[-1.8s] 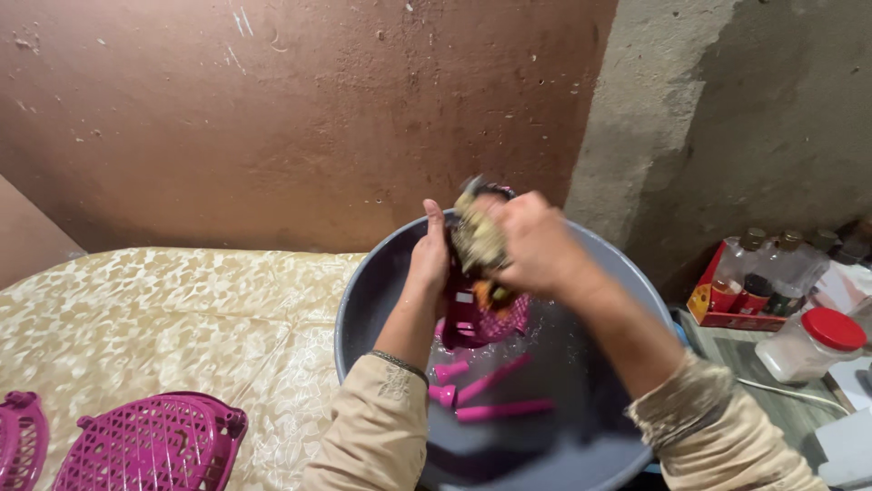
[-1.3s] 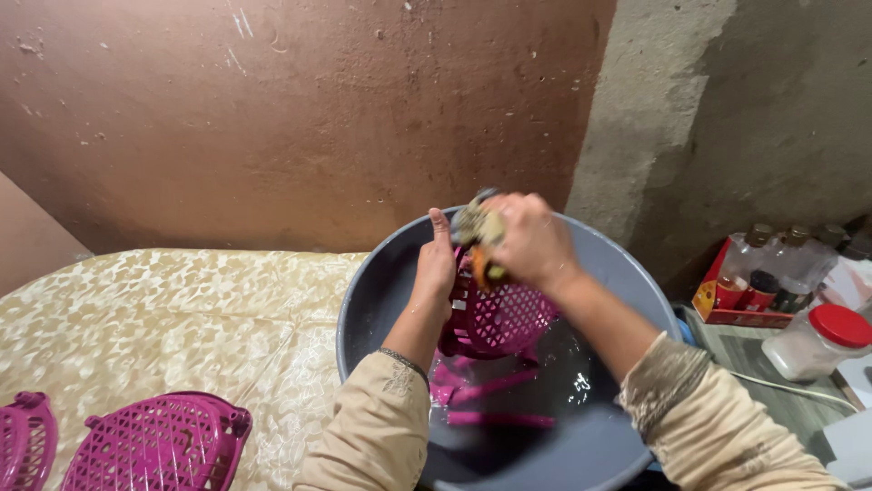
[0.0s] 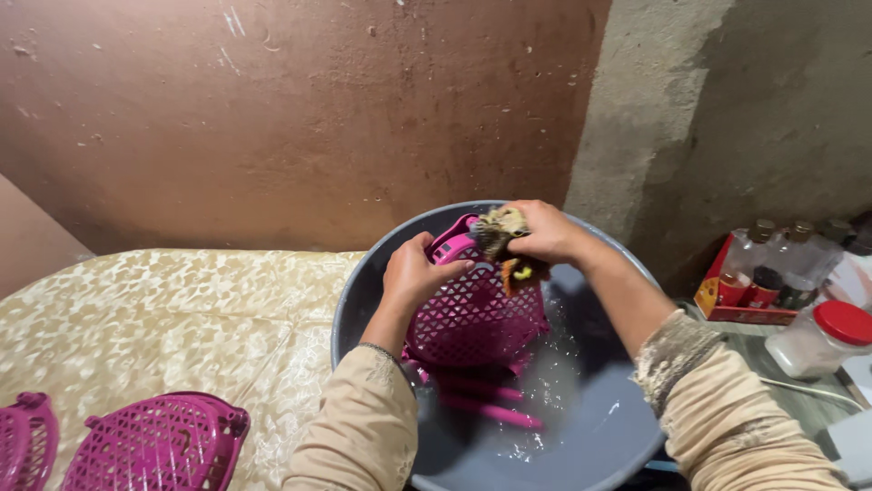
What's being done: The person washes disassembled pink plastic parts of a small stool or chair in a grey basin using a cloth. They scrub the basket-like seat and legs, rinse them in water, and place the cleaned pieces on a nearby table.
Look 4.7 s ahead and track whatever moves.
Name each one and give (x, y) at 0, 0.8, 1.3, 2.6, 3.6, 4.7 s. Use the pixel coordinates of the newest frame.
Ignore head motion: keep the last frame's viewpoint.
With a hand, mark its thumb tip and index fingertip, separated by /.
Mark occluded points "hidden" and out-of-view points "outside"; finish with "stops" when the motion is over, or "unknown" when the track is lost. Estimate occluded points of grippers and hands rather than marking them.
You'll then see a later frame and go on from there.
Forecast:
pink perforated plastic basket: (474, 300) (451, 286) (479, 312) (452, 231) (489, 223) (477, 236)
patterned yellow and black washcloth: (504, 243) (572, 342) (507, 243) (542, 359) (535, 381) (535, 381)
left hand: (470, 267)/(439, 255) (423, 242)/(409, 246) (460, 265)/(443, 257) (398, 219)/(408, 227) (369, 218)/(402, 231) (371, 223)/(407, 242)
right hand: (512, 246)/(500, 225) (550, 344)/(558, 328) (513, 253)/(494, 216) (523, 363)/(521, 331) (542, 231)/(561, 214) (527, 277)/(527, 252)

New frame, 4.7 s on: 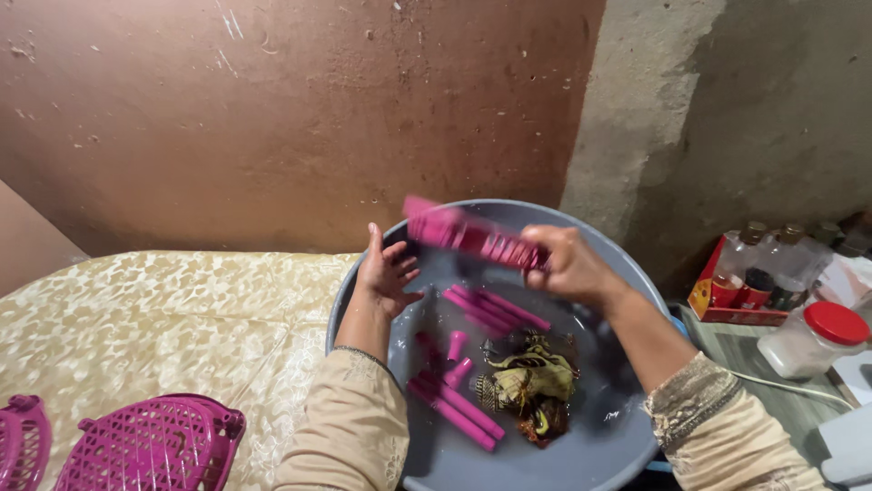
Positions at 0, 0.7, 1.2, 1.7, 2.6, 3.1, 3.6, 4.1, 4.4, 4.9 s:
pink perforated plastic basket: (474, 239) (486, 220) (497, 222) (524, 216) (512, 243) (497, 275) (508, 234) (501, 263) (496, 261) (412, 158)
left hand: (369, 225)/(405, 245) (361, 223)/(400, 240) (360, 224)/(420, 232) (374, 224)/(421, 236) (382, 215)/(443, 230) (385, 212)/(447, 229) (380, 215)/(438, 229) (380, 205)/(446, 223) (382, 210)/(441, 229) (386, 216)/(356, 200)
right hand: (524, 279)/(523, 254) (541, 232)/(541, 196) (571, 207)/(555, 202) (577, 196)/(559, 204) (558, 198)/(539, 212) (532, 220)/(533, 232) (563, 196)/(540, 212) (544, 202)/(538, 213) (537, 204)/(546, 226) (588, 185)/(547, 205)

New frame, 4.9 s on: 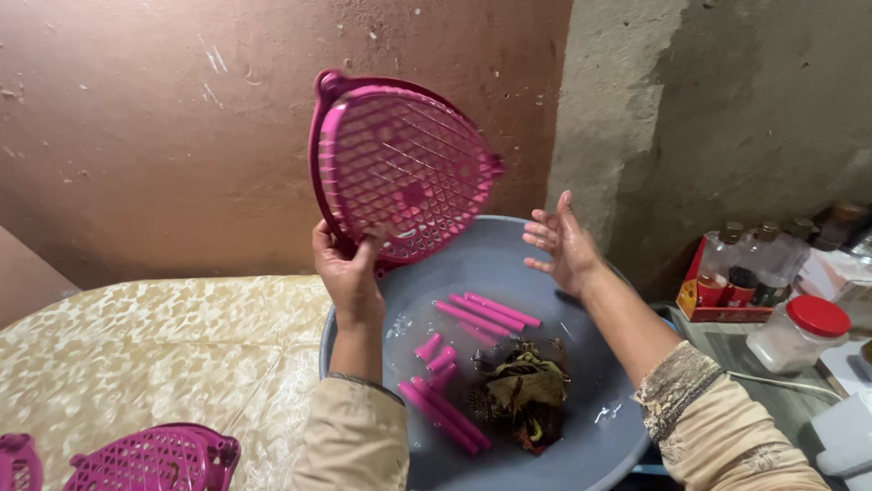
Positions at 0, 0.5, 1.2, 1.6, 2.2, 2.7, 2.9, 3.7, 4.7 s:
pink perforated plastic basket: (398, 170) (488, 160) (352, 223) (354, 268) (392, 303) (230, 373) stops
pink plastic leg tube: (503, 310) (503, 310) (503, 310) (503, 310) (503, 310) (503, 310) (503, 310) (474, 301) (453, 261)
left hand: (375, 227)/(346, 212) (465, 257)/(461, 242) (310, 230)/(295, 216) (318, 266)/(303, 253) (366, 275)/(332, 262) (458, 200)/(478, 187) (473, 273)/(480, 245) (453, 306)/(470, 290) (474, 272)/(474, 256)
right hand: (569, 193)/(532, 214) (589, 184)/(525, 210) (457, 227)/(453, 177) (395, 308)/(386, 263) (419, 283)/(412, 248) (508, 225)/(506, 212) (512, 240)/(511, 228) (488, 313)/(497, 306) (504, 365)/(524, 340)

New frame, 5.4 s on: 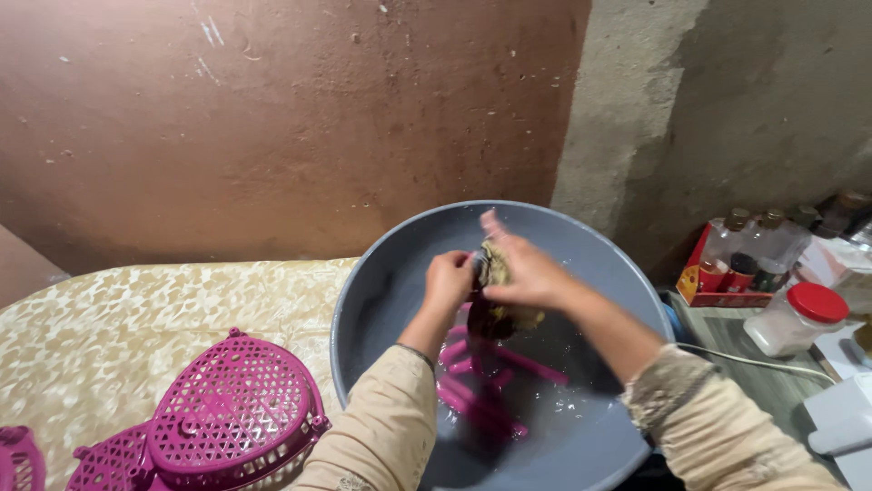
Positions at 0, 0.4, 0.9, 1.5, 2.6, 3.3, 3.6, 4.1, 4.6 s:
patterned yellow and black washcloth: (501, 293) (511, 313) (547, 350) (538, 348) stops
pink plastic leg tube: (476, 261) (484, 264) (446, 254) (544, 226) (545, 242) (425, 263) (410, 270) (279, 327) hidden
left hand: (473, 255)/(473, 258) (479, 247)/(480, 258) (434, 226)/(432, 225) (508, 294)/(497, 257) (503, 288)/(487, 251) (441, 281)/(434, 272) (400, 260)/(399, 251) (281, 329)/(285, 311) (342, 315)/(351, 309)
right hand: (487, 290)/(490, 214) (489, 274)/(490, 257) (509, 329)/(507, 290) (544, 219)/(557, 211) (531, 228)/(542, 220) (493, 339)/(466, 307) (466, 308)/(451, 280) (446, 354)/(422, 308) (465, 303)/(451, 289)

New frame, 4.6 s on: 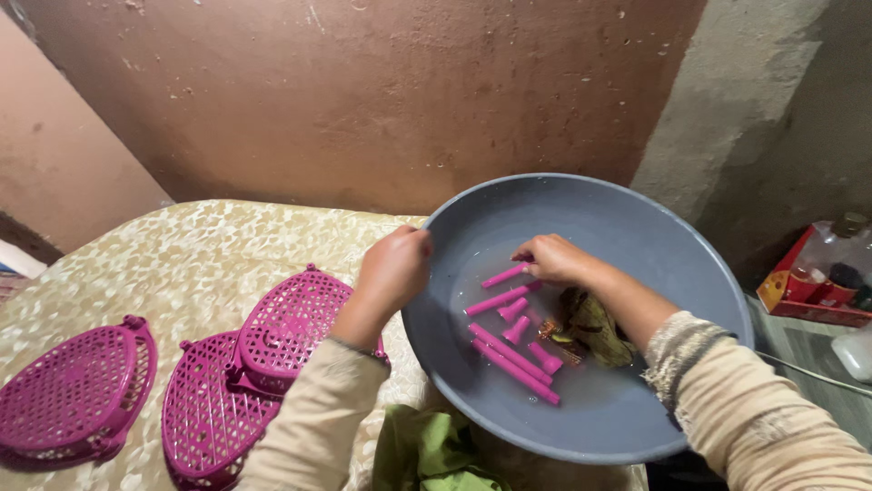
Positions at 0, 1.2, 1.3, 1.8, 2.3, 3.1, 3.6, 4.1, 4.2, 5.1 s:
patterned yellow and black washcloth: (590, 327) (590, 327) (590, 327) (590, 327) (579, 325) (572, 279) (552, 287) (546, 285) (546, 286) (531, 291)
pink plastic leg tube: (505, 274) (557, 238) (560, 223) (556, 216) (501, 200) (544, 208) (568, 216) (567, 211) (570, 209) (654, 211)
left hand: (415, 260)/(423, 255) (527, 234)/(526, 222) (530, 246)/(527, 227) (543, 255)/(534, 242) (510, 225)/(506, 222) (541, 256)/(541, 240) (552, 262)/(545, 224) (546, 248)/(549, 191) (556, 253)/(543, 187) (541, 253)/(552, 214)
right hand: (528, 272)/(515, 256) (553, 255)/(555, 241) (550, 240)/(551, 232) (552, 229)/(555, 225) (566, 311)/(559, 295) (540, 230)/(558, 222) (564, 199)/(575, 197) (555, 216)/(561, 216) (556, 216)/(559, 216) (645, 180)/(663, 181)

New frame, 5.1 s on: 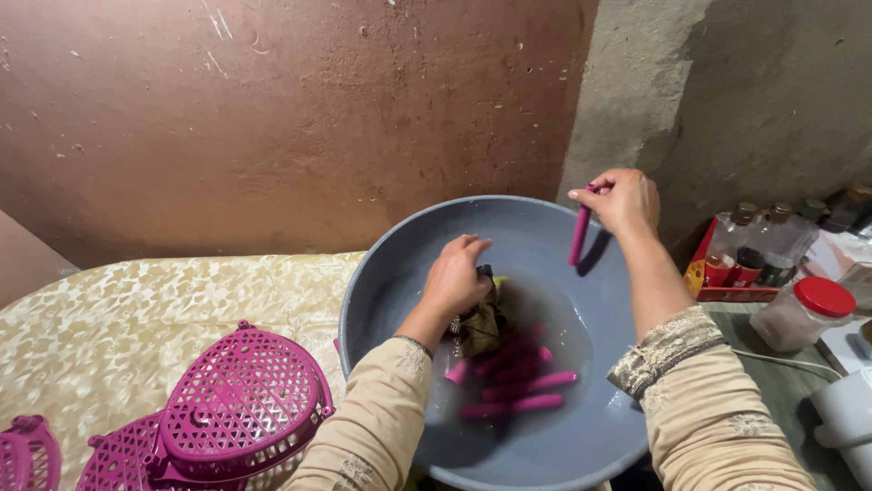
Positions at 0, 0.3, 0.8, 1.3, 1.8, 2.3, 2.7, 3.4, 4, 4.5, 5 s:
patterned yellow and black washcloth: (477, 319) (476, 325) (470, 323) (470, 323) (470, 323) (491, 326) (504, 276) (491, 300) (534, 310) (522, 317) (522, 317)
pink plastic leg tube: (580, 228) (562, 233) (439, 263) (273, 310) (308, 380) stops
pink plastic leg tube: (461, 323) (461, 323) (461, 323) (461, 323) (461, 323) (450, 309) (446, 303) (443, 257) (441, 271) (490, 256) (545, 232)
left hand: (481, 279)/(487, 240) (493, 284)/(499, 255) (455, 246)/(433, 191) (290, 290)/(281, 279) (319, 320)/(328, 304) (427, 297)/(430, 289) (454, 277)/(440, 264) (439, 222)/(444, 234) (436, 230)/(438, 231) (472, 255)/(456, 240) (476, 287)/(471, 275)
right hand: (570, 195)/(586, 194) (560, 201)/(580, 198) (455, 241)/(455, 216) (433, 296)/(432, 278) (446, 289)/(449, 281) (480, 339)/(474, 318) (487, 259)/(490, 250) (466, 281)/(470, 267) (503, 300)/(502, 272) (489, 241)/(489, 228) (542, 211)/(554, 202)

